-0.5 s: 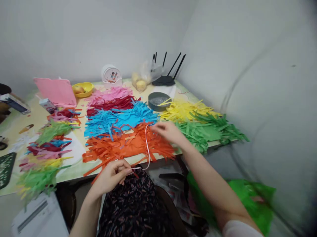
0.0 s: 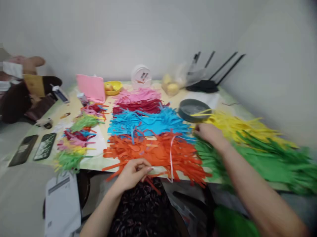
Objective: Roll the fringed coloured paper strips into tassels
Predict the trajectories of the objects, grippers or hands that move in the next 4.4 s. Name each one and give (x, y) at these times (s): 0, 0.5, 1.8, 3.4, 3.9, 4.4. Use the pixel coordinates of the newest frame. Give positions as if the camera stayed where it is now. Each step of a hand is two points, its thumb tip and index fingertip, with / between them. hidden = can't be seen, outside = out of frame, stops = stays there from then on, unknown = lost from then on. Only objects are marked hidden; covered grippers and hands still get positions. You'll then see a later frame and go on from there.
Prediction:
thin pale pink ribbon: (171, 165) (153, 165) (134, 154) (149, 152) (141, 159) (139, 159)
left hand: (154, 168)/(150, 173) (134, 157)/(135, 162) (132, 164)/(129, 169) (124, 161)/(125, 166) (119, 172)/(119, 178) (86, 161)/(89, 144)

